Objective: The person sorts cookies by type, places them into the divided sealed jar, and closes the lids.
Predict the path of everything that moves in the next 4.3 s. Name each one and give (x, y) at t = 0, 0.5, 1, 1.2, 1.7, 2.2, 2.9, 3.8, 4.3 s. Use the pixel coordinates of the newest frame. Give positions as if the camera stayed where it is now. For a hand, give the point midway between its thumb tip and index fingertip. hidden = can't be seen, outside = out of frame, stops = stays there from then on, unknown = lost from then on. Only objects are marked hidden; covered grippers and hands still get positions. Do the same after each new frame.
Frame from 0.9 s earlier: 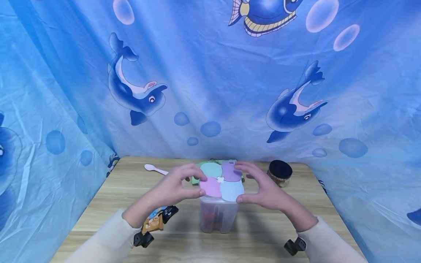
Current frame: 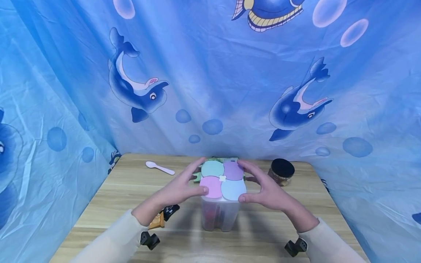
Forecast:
left hand: (203, 175) (203, 177) (202, 174) (202, 174) (195, 168) (194, 171) (184, 179) (184, 204) (187, 202)
right hand: (236, 180) (236, 179) (236, 179) (237, 179) (246, 184) (243, 215) (248, 206) (247, 177) (241, 180)

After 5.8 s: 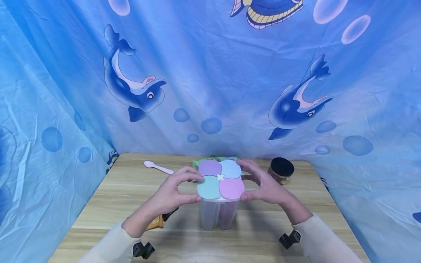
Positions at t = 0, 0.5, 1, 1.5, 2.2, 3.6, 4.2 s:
left hand: (199, 191) (198, 193) (199, 180) (205, 170) (205, 169) (204, 168) (173, 179)
right hand: (235, 180) (235, 181) (234, 181) (233, 181) (234, 173) (222, 187) (223, 186)

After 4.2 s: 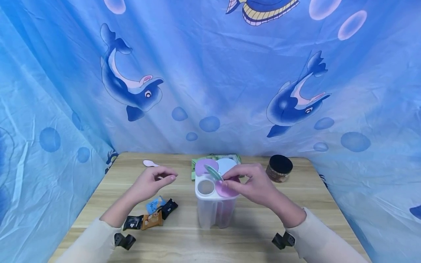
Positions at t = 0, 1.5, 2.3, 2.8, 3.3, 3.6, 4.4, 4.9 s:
blue cookie packet: (156, 205) (156, 204) (154, 204) (150, 200) (155, 185) (165, 181) (197, 175) (204, 185)
left hand: (172, 178) (152, 206) (149, 204) (146, 199) (150, 182) (159, 178) (192, 171) (202, 180)

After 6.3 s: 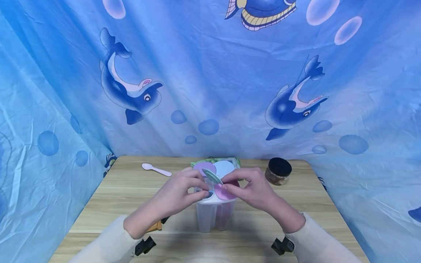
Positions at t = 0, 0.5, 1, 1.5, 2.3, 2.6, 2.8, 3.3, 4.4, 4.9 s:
black cookie packet: (165, 218) (165, 218) (165, 218) (165, 218) (167, 211) (167, 212) (167, 212) (166, 211) (169, 182) (180, 179)
left hand: (205, 195) (204, 192) (179, 178) (168, 196) (164, 208) (164, 211) (163, 211) (162, 211) (160, 183) (172, 176)

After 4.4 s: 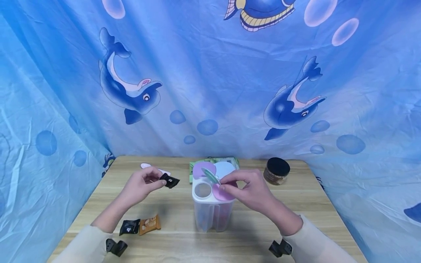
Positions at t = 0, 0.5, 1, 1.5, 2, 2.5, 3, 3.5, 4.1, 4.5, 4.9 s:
black cookie packet: (169, 180) (181, 177) (197, 181) (204, 188) (206, 191) hidden hidden hidden hidden hidden hidden
left hand: (160, 183) (171, 175) (187, 181) (195, 187) (201, 189) (199, 191) (192, 189) (167, 193) (153, 212) (151, 220) (151, 224)

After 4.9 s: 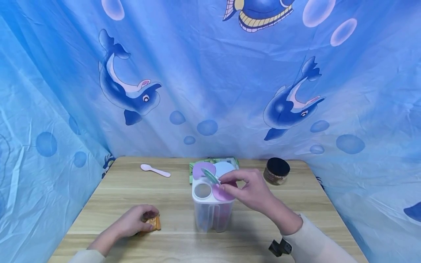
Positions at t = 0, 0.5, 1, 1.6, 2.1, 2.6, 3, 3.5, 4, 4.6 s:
orange cookie packet: (151, 224) (152, 223) (150, 223) (158, 201) (175, 181) (194, 183) (200, 186) (201, 189) (206, 192) hidden
left hand: (151, 225) (152, 223) (149, 220) (155, 199) (167, 177) (184, 180) (192, 185) (199, 191) (201, 195) (194, 190)

